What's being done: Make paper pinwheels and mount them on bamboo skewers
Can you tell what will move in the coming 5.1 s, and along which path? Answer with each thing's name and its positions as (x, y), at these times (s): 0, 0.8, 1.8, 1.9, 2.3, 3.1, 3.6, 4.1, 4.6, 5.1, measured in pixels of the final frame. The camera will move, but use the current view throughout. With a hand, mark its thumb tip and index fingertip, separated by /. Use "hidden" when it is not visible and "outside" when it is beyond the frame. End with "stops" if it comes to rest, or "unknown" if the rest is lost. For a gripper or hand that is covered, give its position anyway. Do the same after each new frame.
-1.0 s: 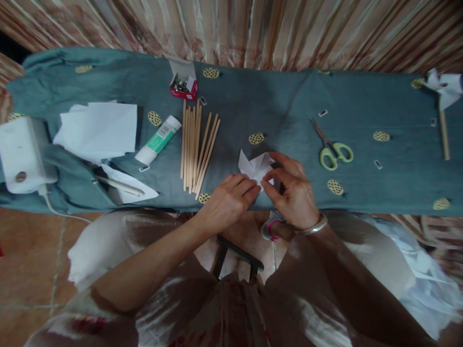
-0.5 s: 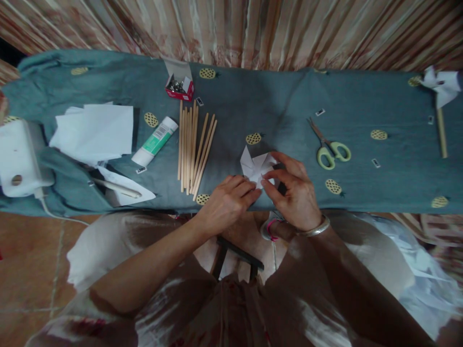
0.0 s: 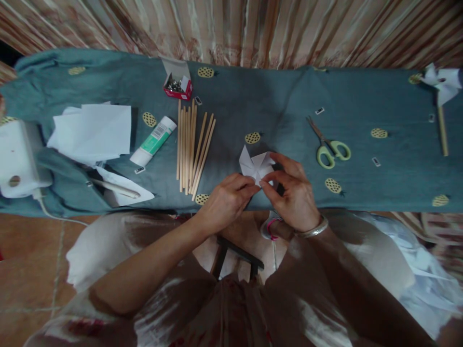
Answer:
right hand: (263, 182)/(262, 184) (263, 181)/(263, 182) (260, 181)/(262, 182) (261, 180)/(263, 182) (266, 180)/(264, 178) (264, 187)/(251, 180) (269, 183)/(254, 177) (266, 182)/(253, 177) (272, 183)/(257, 175) (264, 183)/(250, 177)

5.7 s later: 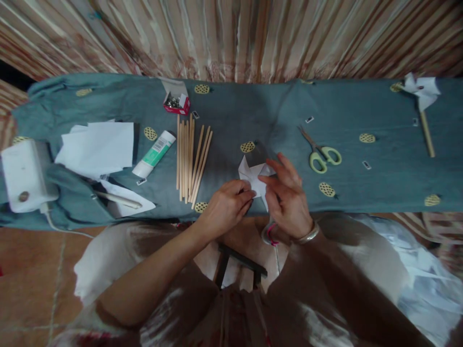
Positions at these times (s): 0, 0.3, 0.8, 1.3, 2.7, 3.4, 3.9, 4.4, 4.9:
white paper pinwheel: (254, 179) (258, 182) (257, 181) (257, 181) (159, 116) outside outside (6, 71) (9, 75)
left hand: (251, 200)/(256, 196) (251, 201)/(257, 196) (234, 177)/(235, 167) (236, 175)/(224, 149) (160, 119)/(149, 97) (18, 76)/(6, 58) (24, 80)/(9, 63) (36, 81)/(26, 68) (37, 83)/(31, 72)
right hand: (270, 188)/(256, 181) (279, 178)/(277, 162) (280, 176)/(287, 156) (269, 185)/(282, 155) (248, 146)/(248, 144) (171, 103)/(171, 105) (168, 104)/(173, 104) (166, 103)/(173, 103) (170, 102)/(173, 102)

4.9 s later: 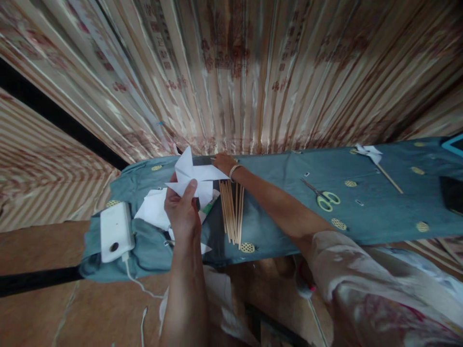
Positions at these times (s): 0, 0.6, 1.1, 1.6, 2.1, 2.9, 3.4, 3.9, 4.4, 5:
white paper pinwheel: (192, 177) (193, 178) (248, 197) (265, 201) (270, 202) (278, 208) (277, 208) (277, 209) (277, 210) (281, 211)
metal thumbtack: hidden hidden hidden (292, 214) (289, 213) (283, 212) stops
left hand: (198, 179)/(183, 171) (198, 178)/(182, 169) (254, 197)/(236, 180) (270, 201)/(254, 187) (273, 203)/(258, 188) (284, 210)/(271, 190) (283, 211)/(270, 191) (283, 211)/(268, 192) (284, 212)/(269, 193) (289, 215)/(270, 194)
right hand: (215, 169)/(215, 169) (214, 168)/(215, 170) (290, 219)/(289, 220) (296, 219)/(294, 215) (299, 214)/(297, 217) (288, 215)/(286, 216) (287, 214)/(285, 215) (286, 215)/(285, 216) (287, 216)/(285, 217) (287, 215)/(293, 209)

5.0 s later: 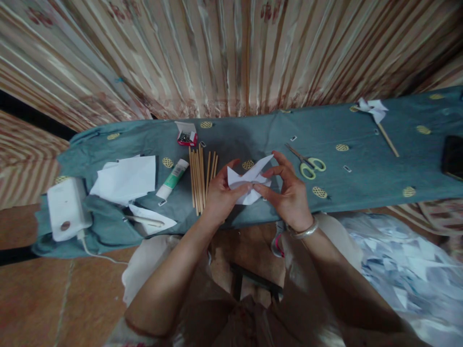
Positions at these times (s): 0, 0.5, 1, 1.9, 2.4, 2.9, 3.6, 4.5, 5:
white paper pinwheel: (250, 182) (253, 183) (253, 184) (252, 185) (252, 186) (252, 185) (247, 185) (265, 180) (272, 179)
bamboo skewer: (215, 173) (215, 173) (215, 173) (215, 173) (215, 173) (215, 173) (215, 173) (215, 173) (215, 187)
metal thumbtack: (252, 185) (254, 185) (254, 184) (254, 186) (254, 186) (253, 184) (248, 185) (267, 180) (273, 178)
left hand: (255, 185)/(240, 163) (256, 185)/(241, 166) (256, 184)/(240, 164) (257, 186)/(242, 166) (257, 184)/(242, 166) (255, 186)/(240, 164) (250, 185)/(240, 167) (214, 175)/(215, 173) (216, 174)/(217, 173)
right hand: (255, 185)/(263, 178) (255, 188)/(262, 163) (254, 187)/(260, 166) (255, 187)/(258, 167) (254, 187)/(257, 169) (253, 186)/(257, 168) (249, 185)/(254, 171) (269, 179)/(271, 167) (274, 179)/(273, 168)

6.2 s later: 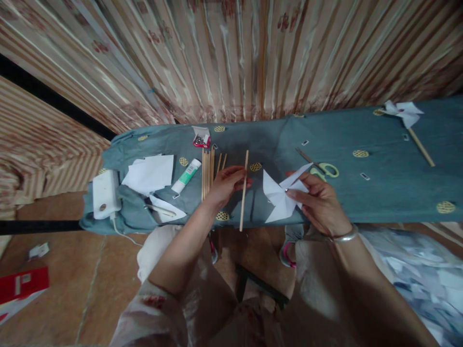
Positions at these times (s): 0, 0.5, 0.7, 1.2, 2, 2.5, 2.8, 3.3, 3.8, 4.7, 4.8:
white paper pinwheel: (284, 192) (307, 182) (312, 181) (320, 179) (283, 218) (270, 218) (265, 215) (265, 214) (264, 211) (264, 207) (264, 206)
bamboo skewer: (244, 191) (235, 157) (253, 186) (255, 194) (271, 210) (260, 219) (258, 223) (259, 228) (259, 226) (250, 255) (250, 256)
metal thumbtack: (286, 190) (309, 181) (314, 180) (322, 179) hidden hidden hidden hidden hidden (266, 205) (265, 204)
left hand: (248, 170)/(247, 171) (233, 161)/(231, 162) (249, 198)/(257, 198) (242, 190)/(254, 185) (269, 223)/(267, 232) (260, 234)/(260, 238) (259, 232)/(262, 240) (258, 235)/(263, 242) (260, 233)/(264, 242) (265, 245)/(264, 239) (266, 244)/(264, 239)
right hand: (286, 190)/(288, 177) (307, 180)/(308, 169) (313, 180)/(313, 169) (319, 179)/(320, 168) (290, 215)/(292, 199) (278, 219)/(279, 205) (276, 216)/(274, 200) (277, 217)/(273, 198) (271, 210)/(273, 198) (262, 210)/(270, 200) (262, 210)/(269, 200)

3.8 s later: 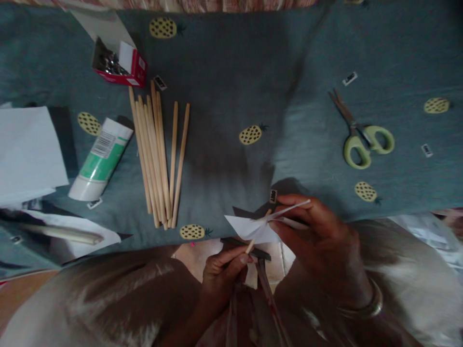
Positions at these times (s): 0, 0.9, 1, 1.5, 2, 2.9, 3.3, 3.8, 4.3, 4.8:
white paper pinwheel: (260, 224) (260, 214) (260, 210) (260, 206) (273, 222) hidden hidden hidden (325, 35) (334, 16)
bamboo skewer: (251, 246) (250, 282) (250, 277) (250, 270) (250, 301) (261, 179) (254, 190) (239, 165) (279, 186) (277, 172)
metal thumbtack: hidden (264, 211) (262, 207) (262, 203) (278, 218) hidden hidden hidden (343, 14) (335, 13)
left hand: (253, 255)/(256, 253) (265, 295)/(259, 261) (265, 287)/(259, 260) (264, 272)/(259, 260) (269, 304)/(262, 277) (290, 176)/(267, 157) (280, 183)/(256, 157) (264, 168)/(248, 143) (304, 209)/(280, 182) (294, 189)/(281, 172)
right hand: (272, 222)/(276, 201) (256, 218)/(270, 202) (256, 217)/(269, 200) (256, 214)/(267, 196) (414, 188)/(354, 162) unknown

